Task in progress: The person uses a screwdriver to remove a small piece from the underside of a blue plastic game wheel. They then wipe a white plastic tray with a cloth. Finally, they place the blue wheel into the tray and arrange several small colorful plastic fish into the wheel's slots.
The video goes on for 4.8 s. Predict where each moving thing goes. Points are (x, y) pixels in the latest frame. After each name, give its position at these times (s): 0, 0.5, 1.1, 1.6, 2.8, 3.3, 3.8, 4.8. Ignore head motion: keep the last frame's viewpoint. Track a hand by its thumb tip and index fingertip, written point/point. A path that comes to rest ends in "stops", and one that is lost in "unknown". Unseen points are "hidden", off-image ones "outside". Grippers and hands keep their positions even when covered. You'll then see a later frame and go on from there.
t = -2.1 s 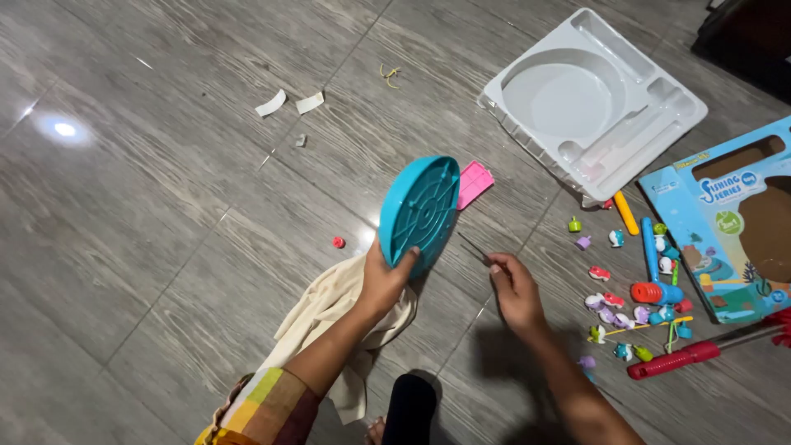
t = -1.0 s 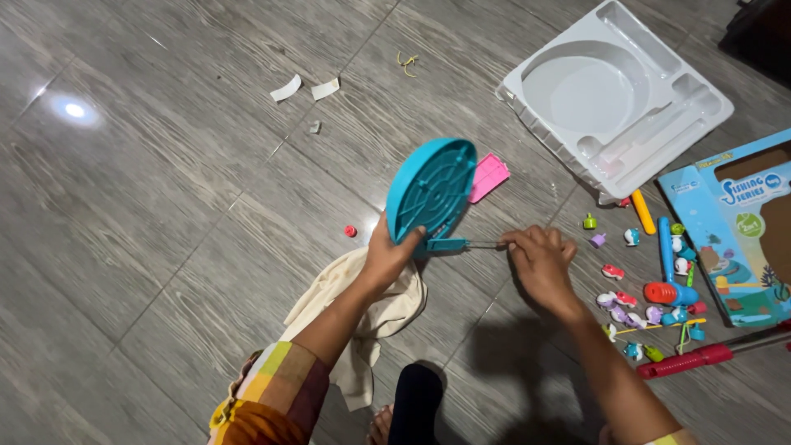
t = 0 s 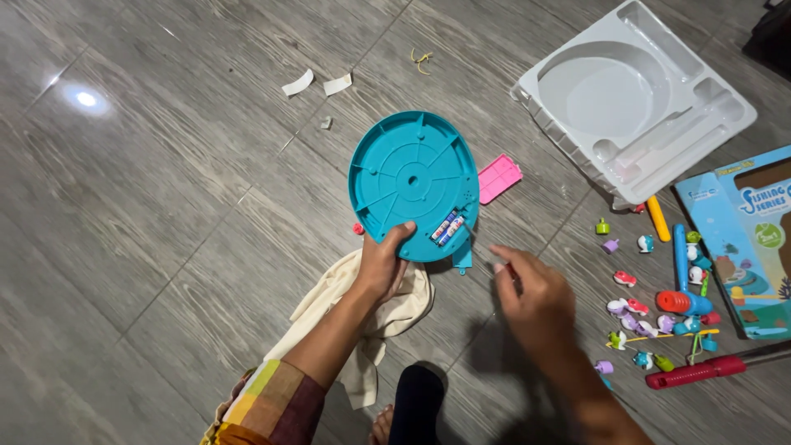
blue plastic game wheel: (413, 185) (429, 199) (406, 186) (390, 184) (381, 182) (359, 188) (384, 192) (419, 206)
small red-handled screwdriver: (489, 248) (504, 253) (475, 252) hidden (434, 235) (498, 252) (491, 272) (491, 272)
small blue battery cover: (462, 256) (462, 256) (462, 256) (462, 256) (462, 256) (462, 256) (462, 256) (434, 274)
blue and white battery: (451, 231) (447, 245) (458, 210) stops
blue and white battery: (444, 225) (442, 241) (432, 230) (425, 221) (451, 207) stops
left hand: (411, 218)/(396, 191) (422, 233)/(406, 205) (408, 219)/(390, 198) (385, 216)/(377, 197) (395, 216)/(368, 196) (367, 214)/(350, 206) (379, 219)/(369, 206) (402, 235)/(396, 219)
right hand: (498, 265)/(490, 248) (503, 252)/(493, 247) (476, 260)/(466, 251) (483, 249)/(474, 238) (458, 257)/(452, 244) (510, 271)/(519, 253) (475, 263)/(482, 261) (464, 250)/(464, 234)

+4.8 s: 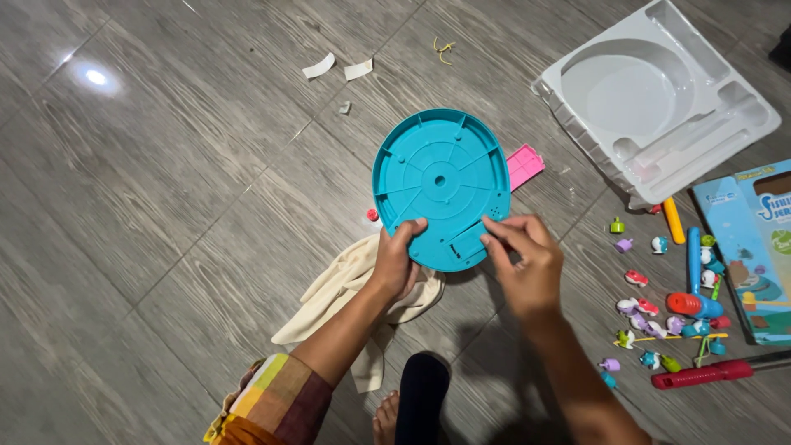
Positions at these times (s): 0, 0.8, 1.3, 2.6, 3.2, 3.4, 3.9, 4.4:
blue plastic game wheel: (441, 188) (378, 166) (395, 182) (442, 197) (439, 190) (440, 190) (444, 185) (450, 187)
small blue battery cover: (470, 242) (422, 200) (434, 213) (474, 239) stops
left hand: (423, 216)/(416, 201) (373, 194)/(366, 184) (385, 207)/(385, 195) (426, 225)/(423, 212) (425, 216)/(420, 204) (421, 212)/(418, 201) (425, 209)/(421, 199) (430, 212)/(427, 204)
right hand: (483, 235)/(484, 219) (508, 242)/(506, 233) (491, 246)/(493, 246) (497, 223)/(519, 220) (499, 216)/(512, 220) (497, 220)/(516, 216) (497, 220)/(517, 202) (503, 225)/(510, 197)

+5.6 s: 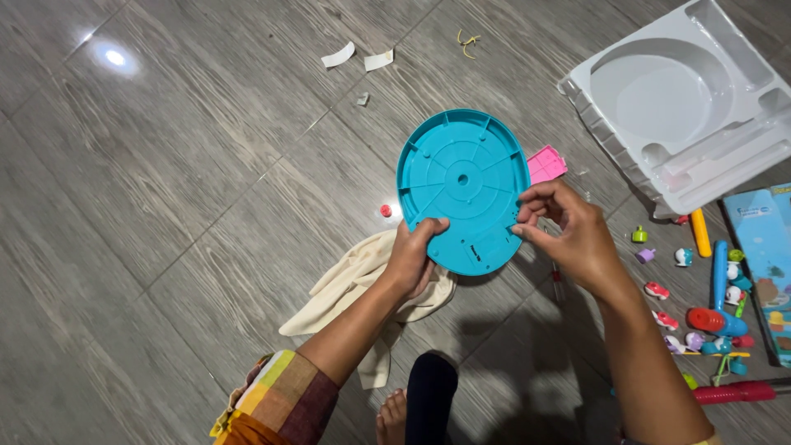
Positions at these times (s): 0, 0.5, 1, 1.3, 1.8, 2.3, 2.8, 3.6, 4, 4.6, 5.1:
blue plastic game wheel: (463, 190) (460, 190) (440, 179) (443, 183) (456, 191) (458, 189) (458, 189) (458, 188) (458, 187) (458, 186) (466, 187)
small red-handled screwdriver: (555, 274) (555, 274) (556, 270) (575, 258) (586, 258) (578, 257) (582, 257) (583, 260) (583, 259) (573, 254) (558, 243)
small blue battery cover: (492, 244) (490, 241) (476, 225) (477, 229) (487, 242) (490, 241) (491, 241) (493, 240) (491, 241) (493, 239) (496, 245)
tiny metal screw: (512, 229) (511, 227) (495, 208) (497, 212) (510, 227) (510, 227) (514, 227) (515, 227) (514, 226) (515, 225) (518, 233)
left hand: (450, 211)/(442, 202) (446, 214)/(441, 201) (423, 204)/(421, 191) (425, 208)/(423, 194) (433, 221)/(431, 194) (434, 221)/(432, 193) (435, 221)/(432, 191) (435, 220)/(434, 192) (435, 220)/(436, 194) (436, 220)/(434, 191) (442, 221)/(442, 187)
right hand: (516, 232)/(520, 198) (518, 230)/(524, 194) (548, 296)/(568, 282) (592, 272)/(593, 264) (624, 278)/(616, 262) (612, 277)/(604, 261) (618, 278)/(610, 262) (616, 280)/(608, 264) (617, 279)/(608, 265) (599, 277)/(592, 261) (575, 262)/(566, 249)

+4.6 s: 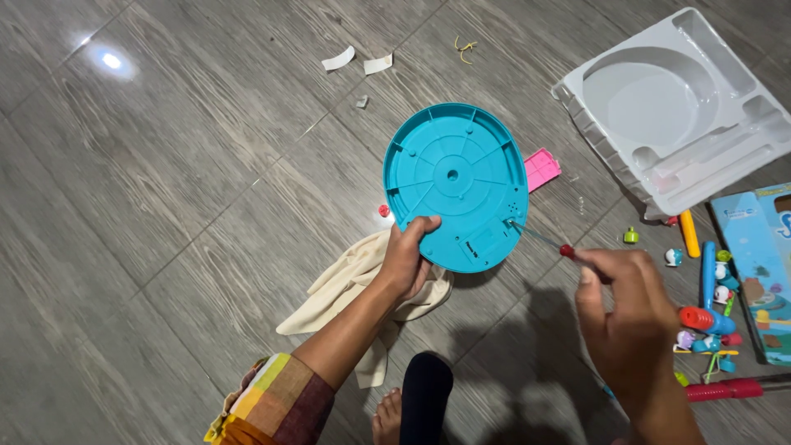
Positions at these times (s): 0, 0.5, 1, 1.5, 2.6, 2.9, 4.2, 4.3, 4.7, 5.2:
blue plastic game wheel: (455, 185) (462, 186) (457, 186) (451, 183) (444, 185) (444, 186) (439, 184) (438, 184) (440, 187) (443, 179)
small red-handled screwdriver: (566, 250) (551, 237) (551, 235) (549, 230) (541, 222) (539, 224) (517, 226) (521, 226) (517, 240) (510, 246)
small blue battery cover: (488, 237) (492, 243) (489, 241) (483, 235) (477, 237) (478, 238) (469, 234) (469, 234) (468, 237) (460, 230)
tiny metal screw: (510, 221) (513, 228) (511, 225) (506, 219) (499, 221) (499, 221) (486, 218) (485, 217) hidden hidden
left hand: (433, 218)/(431, 191) (440, 219)/(439, 187) (437, 219)/(435, 187) (429, 216)/(429, 187) (427, 218)/(423, 189) (427, 218)/(424, 189) (440, 211)/(418, 207) (438, 209)/(418, 206) (438, 213)/(420, 210) (435, 215)/(419, 202)
right hand: (591, 271)/(584, 256) (568, 256)/(559, 242) (555, 252)/(565, 244) (558, 234)/(545, 199) (542, 230)/(529, 183) (541, 233)/(530, 196) (528, 239)/(513, 225) (526, 232)/(515, 218) (519, 249)/(506, 230) (526, 260)/(512, 243)

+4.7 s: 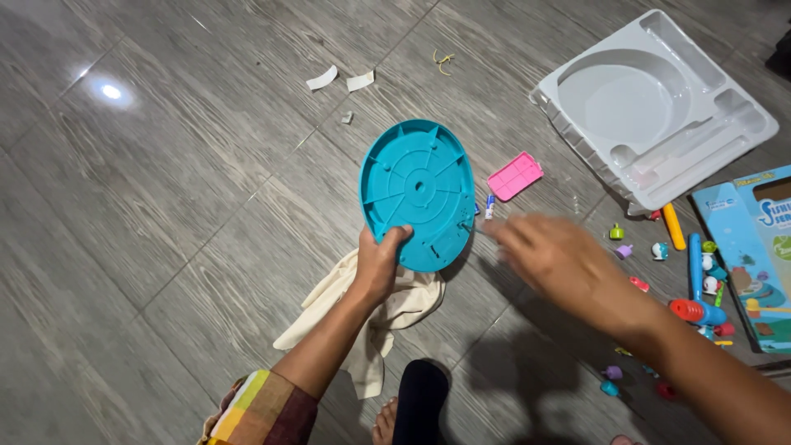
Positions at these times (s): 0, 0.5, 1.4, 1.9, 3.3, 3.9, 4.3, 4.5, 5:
blue plastic game wheel: (418, 194) (422, 187) (406, 186) (627, 205) (753, 241) outside outside outside outside
small blue battery cover: (447, 241) (442, 235) (426, 232) (559, 265) hidden hidden hidden hidden hidden
left hand: (417, 220)/(400, 218) (416, 221)/(401, 211) (390, 212)/(371, 209) (535, 221)/(533, 205) (660, 252)/(642, 237) outside outside (675, 346)/(689, 350) (597, 164)/(582, 154)
right hand: (498, 250)/(485, 232) (509, 261)/(495, 245) (509, 248)/(504, 240) outside (663, 430)/(659, 419) outside outside outside outside

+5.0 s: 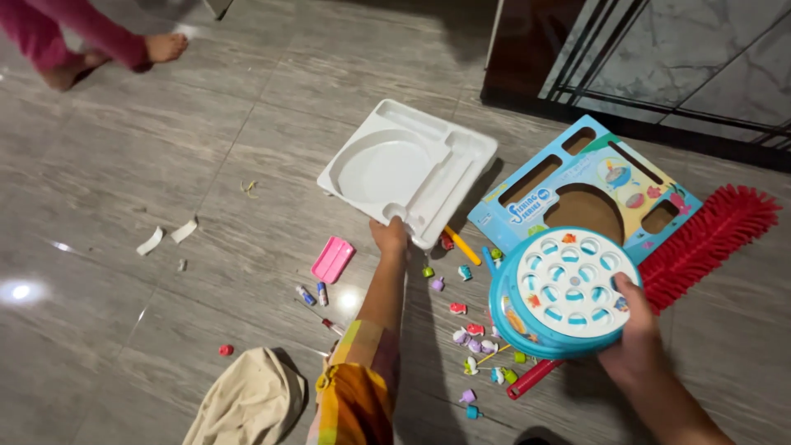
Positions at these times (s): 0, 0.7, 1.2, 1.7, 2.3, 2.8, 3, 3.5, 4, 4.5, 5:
blue plastic game wheel: (566, 293) (604, 147) outside (646, 287) (578, 238) (586, 268) stops
white plastic tray: (409, 172) (326, 262) outside outside outside outside outside outside outside outside outside
cream cloth: (247, 402) (247, 402) (247, 402) (247, 402) (247, 402) (247, 402) (256, 388) outside outside outside outside
left hand: (396, 221)/(387, 216) (314, 371)/(284, 334) outside outside outside outside outside outside outside outside outside
right hand: (616, 274)/(592, 258) outside outside unknown

